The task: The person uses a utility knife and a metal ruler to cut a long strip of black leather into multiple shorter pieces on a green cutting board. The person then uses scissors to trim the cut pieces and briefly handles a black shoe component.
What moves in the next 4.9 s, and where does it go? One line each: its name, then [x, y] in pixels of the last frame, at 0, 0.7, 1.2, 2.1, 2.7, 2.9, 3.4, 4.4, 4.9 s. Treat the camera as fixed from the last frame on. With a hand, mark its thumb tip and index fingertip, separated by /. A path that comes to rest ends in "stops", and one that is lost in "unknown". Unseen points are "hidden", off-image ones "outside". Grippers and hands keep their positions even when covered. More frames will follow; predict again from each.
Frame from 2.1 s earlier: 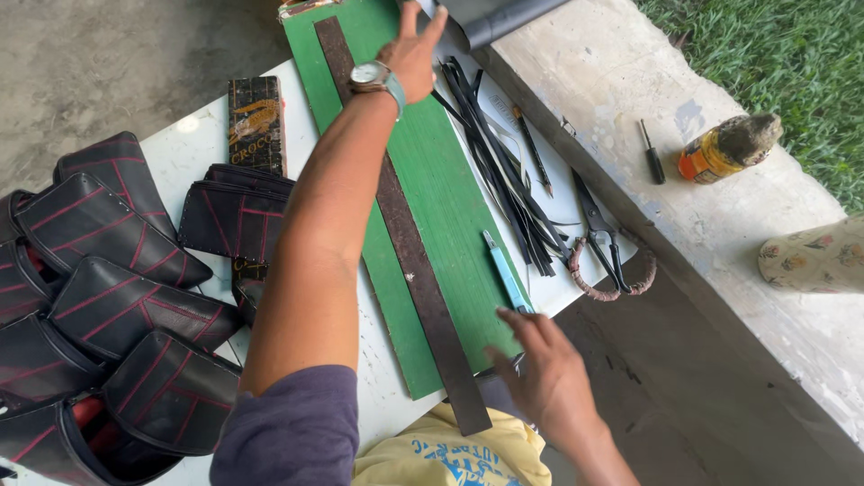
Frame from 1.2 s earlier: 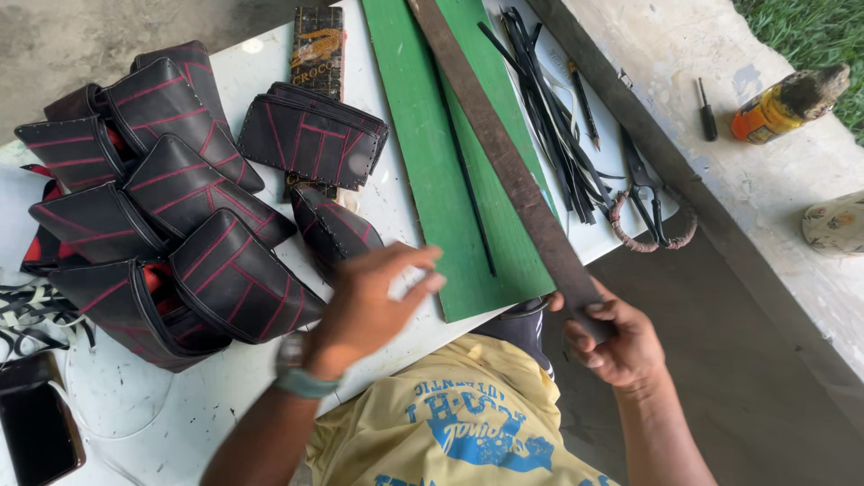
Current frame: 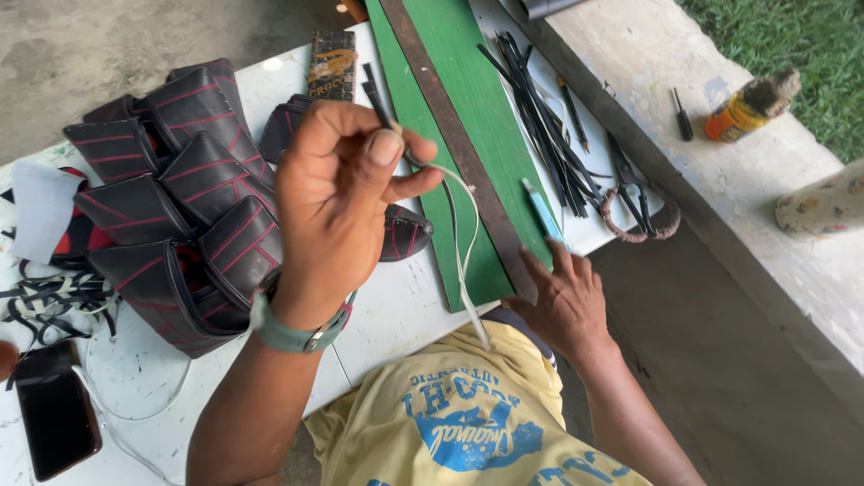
long metal ruler: [451, 132] [456, 153] [456, 153] [456, 153] [476, 142] [477, 124] outside outside [586, 35]
green cutting board: [459, 135] [459, 135] [459, 135] [460, 149] [484, 143] [481, 134] outside outside [581, 50]
light blue utility knife: [544, 216] [544, 216] [533, 226] [568, 259] [636, 233] [654, 222] [682, 138] [658, 185] [603, 4]
thin black leather strip: [439, 170] [618, 348] hidden hidden hidden hidden hidden hidden hidden
left hand: [389, 139]/[390, 141] [444, 356]/[444, 331] [459, 352]/[459, 329] [463, 298]/[452, 267] [483, 265]/[485, 237] [504, 264]/[503, 226] [509, 133]/[506, 85] [568, 38]/[559, 30] [573, 68]/[563, 59]
right hand: [507, 302]/[524, 234] [641, 371]/[625, 375] [542, 243]/[548, 213] [550, 269]/[575, 254] [598, 254]/[598, 233] [619, 243]/[611, 224] [665, 150]/[646, 150] [668, 184]/[647, 166] [607, 19]/outside

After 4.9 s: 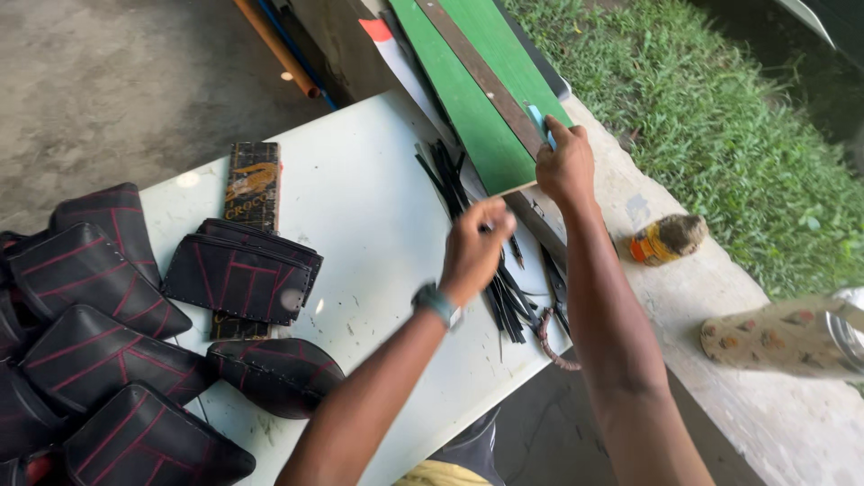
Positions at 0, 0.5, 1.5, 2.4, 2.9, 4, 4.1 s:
light blue utility knife: [544, 130] [579, 141] stops
black shoe upper with red stitching: [277, 375] [277, 375] [277, 375] [277, 375] [387, 386] [337, 441] [333, 448]
left hand: [511, 220]/[502, 202] [593, 418]/[582, 368] outside outside outside outside outside
right hand: [549, 148]/[551, 118] [495, 232]/[497, 208] [467, 464]/[455, 459] outside/[376, 424] [412, 457]/[420, 408] outside outside

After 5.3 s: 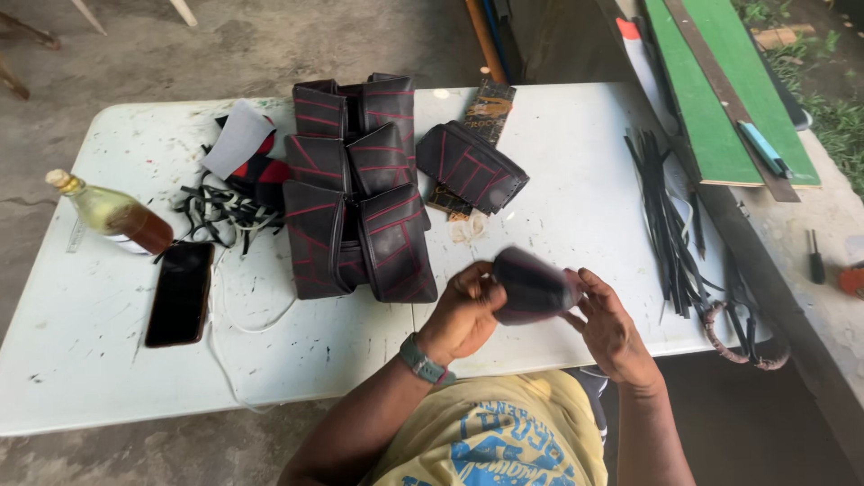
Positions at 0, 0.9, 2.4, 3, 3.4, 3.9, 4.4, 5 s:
black shoe upper with red stitching: [532, 286] [560, 255] [558, 247] stops
red and black fabric piece: hidden [294, 173] [463, 234] [585, 199] stops
red and black fabric piece: hidden hidden [242, 155] [277, 149] [267, 99] [618, 232] [650, 239] [650, 239]
light gray fabric piece: [238, 138] [238, 138] [238, 138] [238, 138] [238, 138] [238, 138] [289, 127] [293, 129]
left hand: [502, 295]/[506, 280] [282, 173]/[265, 149] [424, 223]/[415, 210] [301, 157]/[259, 153] [266, 112]/[255, 115] [356, 172]/[351, 160] [288, 163]/[279, 150] [283, 152]/[273, 145]
right hand: [622, 345]/[588, 284] [574, 288]/[605, 263] [550, 292]/[575, 226] [642, 205]/[681, 184] [700, 223]/[713, 214] [614, 230]/[627, 201] [683, 236]/[734, 213] [689, 259]/[722, 240]

